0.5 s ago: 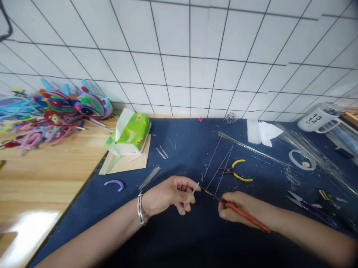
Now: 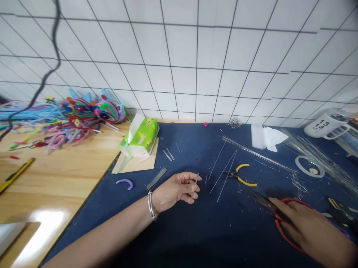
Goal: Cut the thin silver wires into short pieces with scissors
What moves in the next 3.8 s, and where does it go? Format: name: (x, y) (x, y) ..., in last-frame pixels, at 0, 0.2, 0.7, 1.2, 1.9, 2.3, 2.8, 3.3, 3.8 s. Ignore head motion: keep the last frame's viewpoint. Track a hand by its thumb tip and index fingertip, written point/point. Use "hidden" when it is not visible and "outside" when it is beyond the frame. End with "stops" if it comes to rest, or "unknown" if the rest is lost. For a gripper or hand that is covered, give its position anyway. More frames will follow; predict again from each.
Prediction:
red-handled scissors: (255, 203) (263, 204) (283, 206) stops
bundle of thin silver wires: (222, 171) (222, 171) (222, 171) (220, 168) (219, 162) (220, 159) (216, 165) (206, 179) (206, 180)
short silver wire pieces: (196, 181) (197, 181) (194, 182) (162, 171) (156, 175) (155, 174) (155, 177) stops
left hand: (197, 187)/(200, 180) (197, 188)/(201, 180) (195, 189)/(199, 181) (159, 173)/(163, 175) (154, 170)/(155, 173) (156, 168)/(155, 171) (155, 168)/(153, 172) stops

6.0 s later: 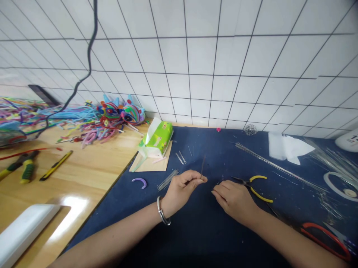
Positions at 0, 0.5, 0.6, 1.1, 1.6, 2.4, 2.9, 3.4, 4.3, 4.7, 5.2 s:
bundle of thin silver wires: (202, 167) (200, 167) (200, 166) (197, 158) (218, 183) (218, 177) (217, 172) (209, 171) (207, 165) (203, 161) (201, 162)
left hand: (201, 179)/(204, 180) (200, 178)/(199, 183) (201, 179)/(199, 183) (202, 182)/(200, 184) (213, 203)/(213, 203) (212, 203)/(211, 202) (210, 203)/(212, 202) (205, 192)/(207, 192) (201, 182)/(203, 184) stops
right hand: (217, 192)/(217, 194) (216, 194)/(216, 196) (216, 194)/(215, 195) (218, 189)/(214, 192) (219, 187)/(214, 185) (214, 189)/(214, 194) (213, 187)/(211, 193) (207, 178)/(206, 182) (202, 176)/(199, 179) (198, 174)/(197, 178) (200, 177)/(196, 180)

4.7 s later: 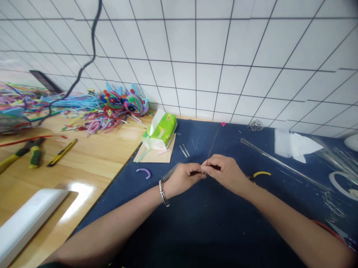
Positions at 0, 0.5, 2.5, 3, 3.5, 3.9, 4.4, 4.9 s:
red-handled scissors: (323, 227) (323, 227) hidden outside (263, 235) (255, 229) (255, 234) (261, 247)
bundle of thin silver wires: (209, 155) (206, 155) (220, 169) (222, 177) (227, 184) (228, 185) (231, 186) (236, 204)
left hand: (204, 175)/(206, 177) (204, 177)/(205, 179) (216, 201)/(219, 195) (217, 206)/(221, 195) (219, 215)/(225, 204) (218, 218)/(226, 207) (219, 223)/(227, 212) (224, 239)/(232, 230)

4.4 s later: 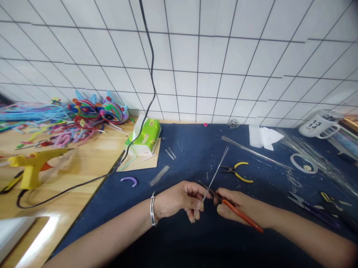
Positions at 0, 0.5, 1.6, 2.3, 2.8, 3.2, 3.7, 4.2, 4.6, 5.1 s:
red-handled scissors: (230, 206) (237, 216) (243, 209) (260, 209) stops
bundle of thin silver wires: (214, 176) (219, 191) (214, 162) (214, 162) (210, 166) (208, 168) (203, 167) (185, 146) (190, 173) (230, 136)
short silver wire pieces: hidden hidden (210, 211) (191, 177) (193, 181) (193, 180) (190, 180) (194, 179) (195, 188) (192, 180)
left hand: (204, 207)/(212, 198) (210, 220)/(217, 212) (208, 220)/(216, 215) (194, 178)/(196, 174) (196, 180)/(198, 176) (196, 180)/(198, 176) (194, 179)/(197, 172) (196, 183)/(199, 177) (198, 188)/(201, 184) (196, 179)/(198, 174)
right hand: (220, 213)/(220, 208) (223, 224)/(225, 225) (237, 218)/(234, 213) (237, 162)/(233, 162) (219, 158)/(214, 157) (215, 161)/(218, 163) (217, 162)/(219, 164) (200, 147)/(194, 131) (192, 171)/(187, 171) (226, 141)/(224, 143)

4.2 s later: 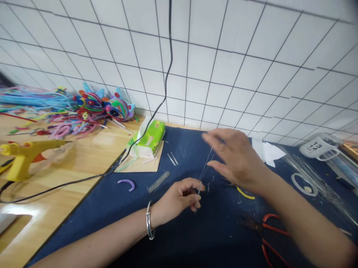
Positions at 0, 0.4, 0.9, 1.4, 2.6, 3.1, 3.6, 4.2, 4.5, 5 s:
bundle of thin silver wires: (206, 164) (202, 190) (242, 153) (240, 159) (205, 186) (208, 173) (205, 173) (207, 175) (207, 176) (205, 182)
short silver wire pieces: (199, 192) (200, 202) (197, 192) (198, 191) (182, 167) (193, 189) (194, 192) (196, 196) (196, 196) (197, 201)
left hand: (202, 197)/(204, 191) (204, 203)/(206, 199) (201, 192)/(203, 186) (202, 189)/(202, 185) (187, 170)/(186, 172) (196, 189)/(196, 186) (198, 191)/(196, 188) (200, 197)/(197, 193) (200, 200)/(198, 194) (200, 200)/(199, 196)
right hand: (213, 162)/(209, 144) (200, 184)/(195, 184) (234, 155)/(231, 157) (232, 160)/(230, 163) (198, 194)/(195, 197) (200, 186)/(198, 188) (199, 187)/(199, 187) (200, 190)/(201, 191) (201, 187)/(201, 187) (203, 186)/(202, 189)

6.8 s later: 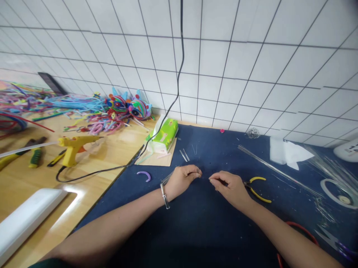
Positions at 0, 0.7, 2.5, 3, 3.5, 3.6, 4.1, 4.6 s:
red-handled scissors: (291, 238) (291, 238) (287, 258) (285, 254) (281, 249) (281, 248) (244, 221) (241, 219)
bundle of thin silver wires: (199, 172) (211, 188) (216, 196) (216, 194) (216, 196) (217, 196) (216, 198) (215, 200)
left hand: (200, 175)/(203, 178) (212, 201)/(214, 201) (216, 209)/(217, 206) (215, 208)/(217, 200) (216, 210)/(219, 201) (216, 211)/(219, 201) (216, 213)/(222, 203) (216, 215)/(221, 205)
right hand: (214, 180)/(210, 182) (212, 185)/(209, 184) outside/(280, 239) unknown

